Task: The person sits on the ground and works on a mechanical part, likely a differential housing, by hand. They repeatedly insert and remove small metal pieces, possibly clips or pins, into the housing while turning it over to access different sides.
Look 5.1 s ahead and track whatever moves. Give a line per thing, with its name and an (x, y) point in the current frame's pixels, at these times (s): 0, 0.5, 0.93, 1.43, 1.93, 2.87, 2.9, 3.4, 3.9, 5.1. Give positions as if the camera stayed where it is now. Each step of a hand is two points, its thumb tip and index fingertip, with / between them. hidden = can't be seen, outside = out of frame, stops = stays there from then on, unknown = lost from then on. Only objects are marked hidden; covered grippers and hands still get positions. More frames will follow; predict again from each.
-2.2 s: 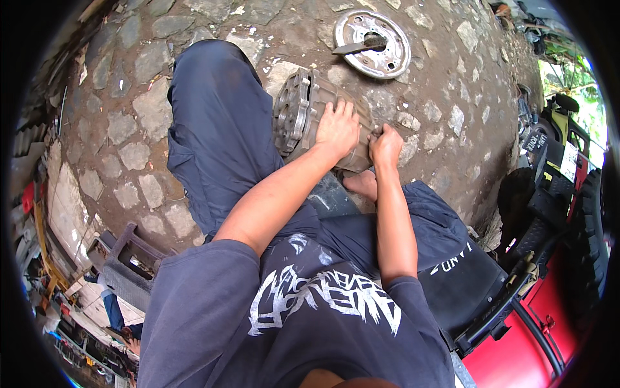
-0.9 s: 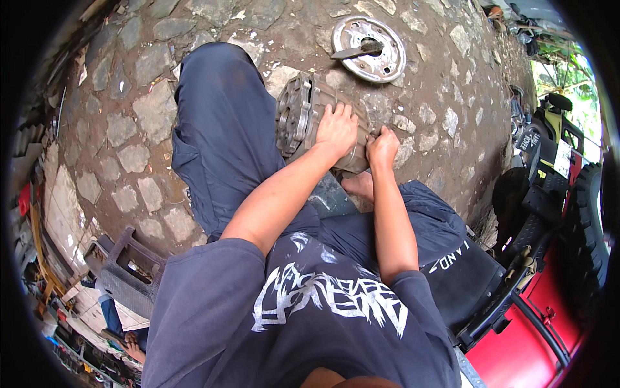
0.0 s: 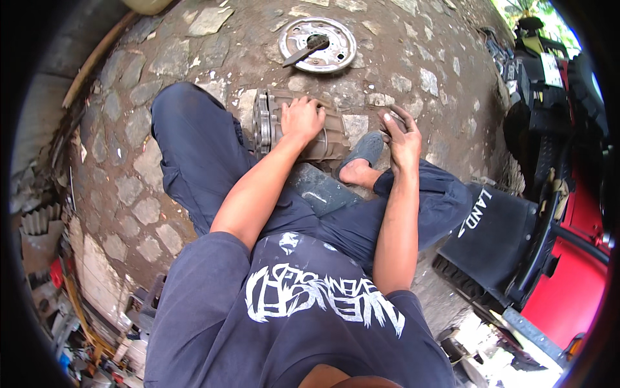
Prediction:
ribbed metal housing: (300, 127) (325, 124) (325, 124) (325, 124) (325, 124) (325, 124) (325, 124) (325, 124) (297, 126) (286, 120)
small thin dark metal piece: (395, 119) (335, 137) (334, 136) (325, 138) (333, 135) (335, 144) (335, 145) (380, 143) (350, 134) (354, 135)
left hand: (323, 108)/(317, 103) (338, 143)/(338, 124) (332, 138)/(330, 126) (335, 150)/(329, 131) (328, 134)/(327, 128) (336, 151)/(336, 137) (336, 152)/(336, 137) (311, 119)/(307, 115) (284, 104)/(265, 97) (294, 112)/(278, 103)
right hand: (387, 116)/(389, 110) (356, 143)/(346, 133) (347, 146)/(342, 133) (336, 144)/(335, 132) (343, 142)/(347, 135) (345, 147)/(344, 140) (345, 147)/(344, 140) (369, 136)/(368, 133) (344, 139)/(345, 133) (345, 140)/(351, 134)

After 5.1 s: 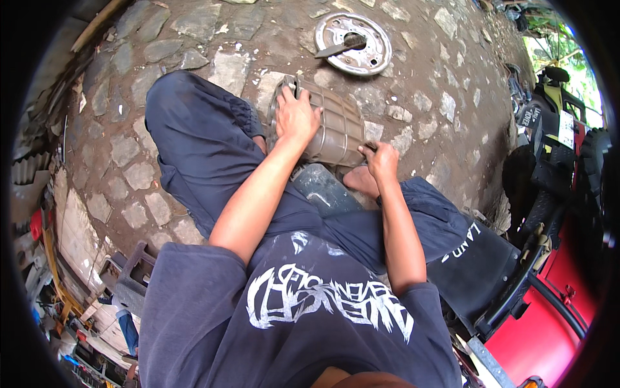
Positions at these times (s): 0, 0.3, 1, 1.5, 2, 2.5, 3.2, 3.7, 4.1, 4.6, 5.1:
small thin dark metal piece: (371, 145) (372, 147) (370, 146) (373, 152) (373, 151) (370, 146) (372, 149) (373, 150) (381, 163) (381, 160) (367, 160)
left hand: (318, 109)/(305, 96) (317, 108)/(306, 94) (315, 109)/(305, 96) (316, 111)/(305, 97) (317, 113)/(306, 97) (318, 112)/(306, 96) (318, 115)/(307, 96) (318, 115)/(308, 96) (319, 113)/(312, 98) (374, 158)/(373, 153) (366, 163)/(365, 155)
right hand: (361, 148)/(367, 144) (361, 148)/(370, 145) (360, 148)/(371, 146) (362, 152)/(370, 150) (363, 152)/(371, 150) (363, 149)/(371, 148) (363, 151)/(373, 151) (365, 150)/(372, 150) (373, 161)/(378, 160) (386, 165)/(384, 158) (374, 169)/(377, 170)

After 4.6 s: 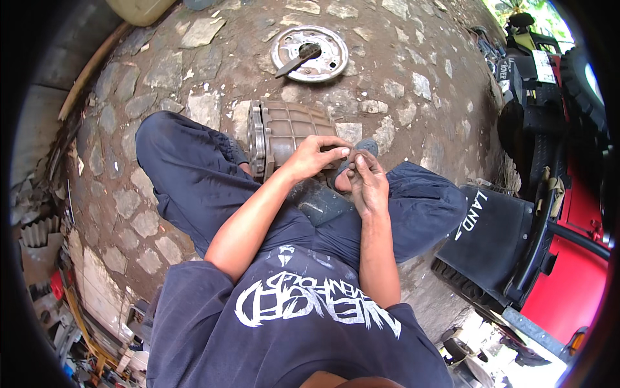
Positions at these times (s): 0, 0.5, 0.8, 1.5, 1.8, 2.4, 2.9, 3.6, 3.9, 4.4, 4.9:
small thin dark metal piece: (355, 153) (341, 157) (346, 155) (344, 155) (354, 154) (343, 153) (344, 151) (340, 152) (341, 153) (344, 153) (341, 158)
left hand: (346, 153)/(347, 150) (341, 161)/(339, 154) (343, 159)/(344, 148) (341, 156)/(342, 152) (332, 145)/(330, 139) (326, 134)/(321, 129) (326, 136)/(322, 130) (326, 140)/(319, 133) (322, 135)/(312, 121) (315, 129)/(308, 119) (317, 128)/(310, 121)
right hand: (360, 157)/(357, 151) (350, 164)/(355, 165) (347, 163)/(351, 162) (353, 161)/(343, 154) (353, 156)/(350, 153) (341, 155)/(343, 149) (342, 155)/(343, 150) (342, 156)/(343, 151) (342, 156)/(342, 150) (341, 159)/(342, 150) (339, 164)/(345, 153)

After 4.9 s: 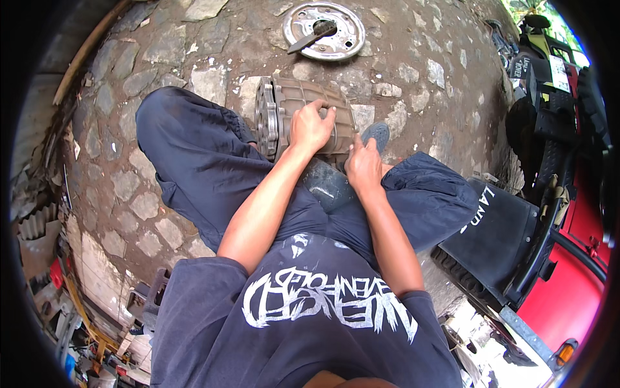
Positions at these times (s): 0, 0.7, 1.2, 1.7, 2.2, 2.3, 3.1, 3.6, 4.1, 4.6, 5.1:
small thin dark metal piece: (355, 142) hidden hidden hidden hidden hidden hidden (354, 136) (361, 129) (355, 122) (351, 108)
left hand: (333, 109)/(325, 102) (339, 109)/(308, 87) (341, 116)/(330, 106) (335, 119)/(330, 115) (327, 128)/(324, 122) (325, 127)/(321, 121) (334, 118)/(326, 112) (331, 109)/(325, 104) (333, 114)/(328, 108) stops
right hand: (353, 148)/(359, 136) (352, 144)/(358, 134) (352, 142)/(358, 140) (352, 136)/(357, 136) (346, 132)/(348, 136) (343, 132)/(346, 136) (352, 136)/(353, 137) (354, 138)/(354, 140) (361, 128)/(364, 127) (353, 118)/(354, 121) (345, 102)/(349, 105)

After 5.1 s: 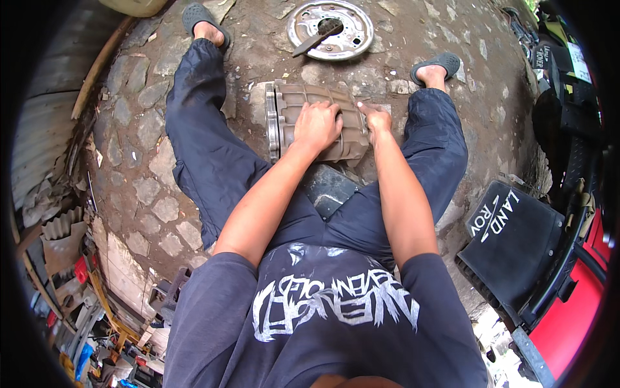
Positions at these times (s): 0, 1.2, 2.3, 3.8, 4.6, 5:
ribbed metal housing: (316, 122) (313, 124) (327, 133) (315, 124) stops
small thin dark metal piece: (362, 109) (360, 85) (346, 88) (360, 103) (360, 105) (362, 99)
left hand: (338, 118)/(333, 113) (339, 111)/(334, 103) (342, 95)/(339, 79) (319, 98)/(303, 89) (303, 99)/(301, 94) (304, 94)/(302, 90)
right hand: (355, 103)/(360, 105) (346, 85)/(355, 86) (351, 94)/(348, 87) (356, 107)/(354, 100) (353, 107)/(358, 101) (357, 104)/(358, 93)

